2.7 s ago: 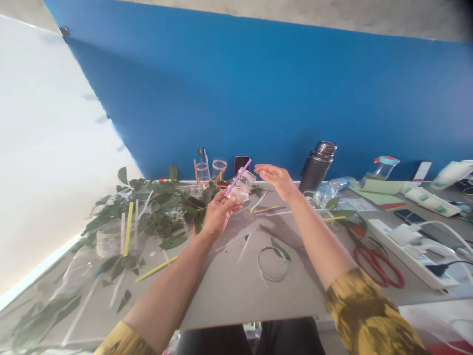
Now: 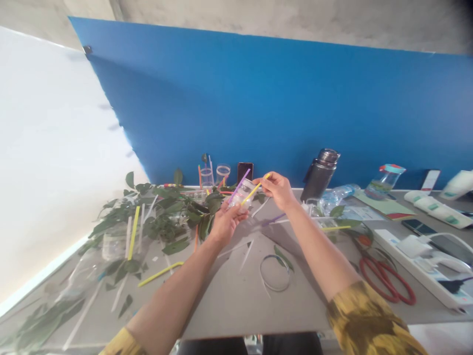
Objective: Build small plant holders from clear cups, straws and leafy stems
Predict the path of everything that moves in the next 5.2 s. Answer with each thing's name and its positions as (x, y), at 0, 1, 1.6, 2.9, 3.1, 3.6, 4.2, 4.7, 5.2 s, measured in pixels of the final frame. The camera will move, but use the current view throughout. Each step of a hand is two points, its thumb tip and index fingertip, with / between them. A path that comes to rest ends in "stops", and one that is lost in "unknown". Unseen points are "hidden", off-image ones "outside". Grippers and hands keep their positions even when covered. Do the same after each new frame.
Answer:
yellow straw: (256, 189) (244, 205) (252, 189) (259, 194) (258, 191) (255, 190) (254, 191) (247, 185) (240, 182)
left hand: (242, 203)/(239, 198) (246, 209)/(240, 197) (240, 202)/(236, 195) (248, 206)/(240, 196) (246, 204)/(239, 196) (244, 203)/(238, 192) (247, 209)/(235, 189) (239, 199)/(238, 193) (238, 200)/(238, 198)
right hand: (259, 180)/(264, 183) (248, 202)/(246, 205) (252, 191)/(257, 189) (246, 202)/(251, 201) (249, 201)/(249, 197) (255, 191)/(252, 193) (255, 184)/(254, 188) (273, 218)/(271, 215) (265, 200)/(263, 194)

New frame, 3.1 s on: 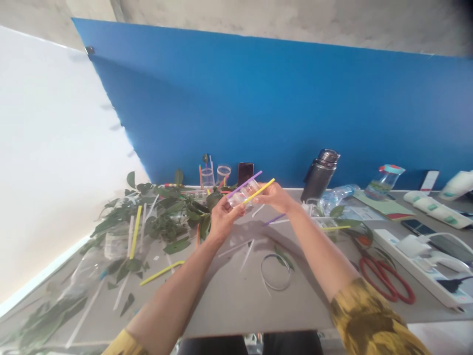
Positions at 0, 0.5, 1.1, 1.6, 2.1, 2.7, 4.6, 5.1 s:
clear plastic cup: (243, 194) (244, 193) (245, 194) (248, 193) (244, 194) (248, 195) (248, 197) (247, 206)
yellow straw: (259, 191) (256, 190) (255, 191) (247, 184) (241, 182) (245, 185) (245, 187) (242, 198)
purple straw: (276, 220) (276, 220) (276, 220) (273, 220) (274, 211) (261, 192) hidden (278, 181)
left hand: (247, 204)/(240, 196) (245, 203)/(239, 192) (247, 208)/(235, 189) (240, 199)/(239, 193) (239, 200)/(239, 198) (242, 204)/(241, 195) (241, 206)/(240, 198) (243, 203)/(243, 205)
right hand: (250, 201)/(250, 197) (255, 191)/(253, 193) (256, 184)/(255, 188) (274, 217)/(272, 215) (265, 200)/(264, 194) (273, 172)/(274, 173) (270, 214)/(257, 216) (245, 201)/(245, 205)

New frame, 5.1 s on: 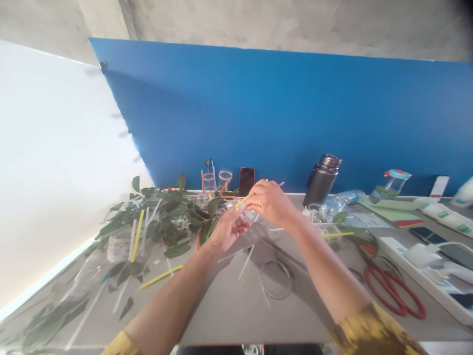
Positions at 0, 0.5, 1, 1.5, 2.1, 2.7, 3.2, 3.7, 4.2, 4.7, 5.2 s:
clear plastic cup: (248, 211) (245, 210) (245, 200) stops
yellow straw: (242, 202) (243, 199) (242, 189) stops
purple straw: (278, 186) (274, 189) (256, 191) stops
left hand: (243, 208)/(244, 209) (245, 212)/(243, 207) (240, 209)/(240, 204) (244, 210)/(244, 204) (244, 208)/(243, 203) (244, 207)/(240, 201) (244, 207)/(239, 201) (244, 208)/(237, 198) stops
right hand: (245, 206)/(245, 210) (244, 207)/(240, 210) (250, 193)/(255, 197) (247, 197)/(254, 202) (245, 197)/(252, 205) (245, 204)/(247, 205) unknown

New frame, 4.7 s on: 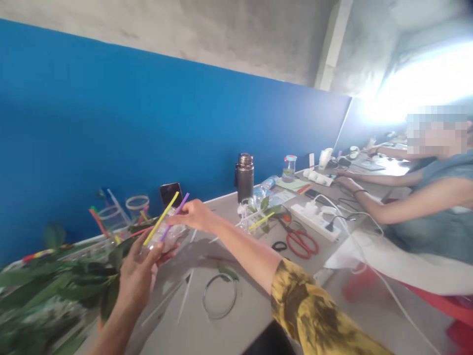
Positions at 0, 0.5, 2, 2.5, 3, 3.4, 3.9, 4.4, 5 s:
yellow straw: (161, 219) (161, 220) (158, 218) (156, 222) (153, 222) (155, 220) (161, 221) (160, 219) (151, 214)
purple straw: (174, 217) (176, 217) (173, 216) (173, 217) (171, 219) (171, 217) (175, 219) (176, 219) (160, 211)
left hand: (166, 240)/(156, 227) (165, 241)/(154, 229) (165, 239)/(159, 231) (165, 238)/(155, 229) (164, 240)/(150, 228) (161, 239)/(148, 230) (162, 241)/(151, 233) (161, 241)/(153, 235) (150, 240)/(159, 238)
right hand: (162, 227)/(177, 226) (161, 224)/(179, 225) (158, 229)/(172, 225) (153, 239)/(169, 231) unknown

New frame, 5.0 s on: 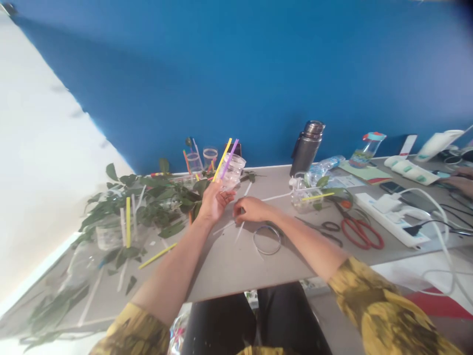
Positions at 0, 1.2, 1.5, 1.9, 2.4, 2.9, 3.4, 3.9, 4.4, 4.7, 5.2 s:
clear plastic cup: (231, 173) (235, 181) (235, 182) (237, 181) (238, 183) (238, 183) (240, 183) stops
yellow straw: (222, 160) (227, 169) (227, 170) (229, 171) (233, 173) (235, 172) (237, 173) (240, 174) stops
purple straw: (229, 160) (234, 168) (233, 169) (235, 172) (237, 174) (240, 173) (242, 173) stops
white straw: (224, 228) (249, 179) (259, 173) (255, 175) (248, 181) (247, 181) (250, 181) (251, 182) stops
left hand: (222, 179)/(225, 181) (228, 183)/(231, 181) (225, 182)/(230, 182) (235, 191)/(232, 185) (233, 194)/(234, 185) (241, 196)/(236, 187) (241, 195)/(236, 187) (243, 196)/(240, 187) (242, 195)/(235, 181) stops
right hand: (239, 221)/(237, 219) (245, 183)/(246, 184) (261, 175)/(256, 168) (256, 173)/(252, 175) (247, 179)/(247, 183) (247, 181)/(246, 182) (247, 182)/(251, 175) (248, 183)/(253, 183) (249, 181)/(253, 185) (247, 182)/(249, 182) (246, 182)/(249, 180)

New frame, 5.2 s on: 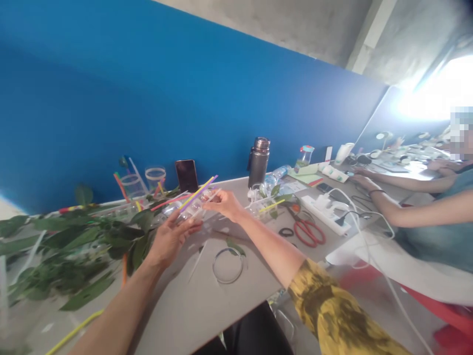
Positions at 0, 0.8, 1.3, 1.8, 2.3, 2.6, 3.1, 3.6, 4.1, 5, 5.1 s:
purple straw: hidden hidden hidden hidden hidden hidden (193, 196) (205, 195) (198, 202) hidden hidden
yellow straw: (195, 196) (194, 195) (196, 193) (195, 196) (195, 195) (199, 193) (195, 177) (197, 184) (199, 191) stops
purple straw: (198, 196) (196, 196) (199, 194) (198, 196) (198, 196) (202, 195) (184, 189) (187, 183) (191, 190) stops
white straw: (197, 261) (197, 261) (197, 261) (197, 261) (197, 261) (197, 261) (197, 261) (195, 272) (201, 213) (206, 205) (203, 206)
left hand: (197, 219)/(190, 206) (193, 220)/(189, 208) (195, 219)/(191, 208) (195, 220)/(192, 207) (194, 220)/(190, 208) (195, 219)/(181, 202) (183, 212)/(183, 205) (167, 205)/(182, 207) (186, 216)/(184, 206) stops
right hand: (199, 206)/(204, 202) (207, 196)/(212, 204) (206, 198)/(209, 203) (202, 208)/(204, 203) (202, 205)/(201, 202) (201, 210)/(204, 207) (213, 193)/(211, 195) (198, 270)/(197, 269) (204, 203)/(201, 208) (214, 191)/(214, 190) (210, 195)/(210, 192)

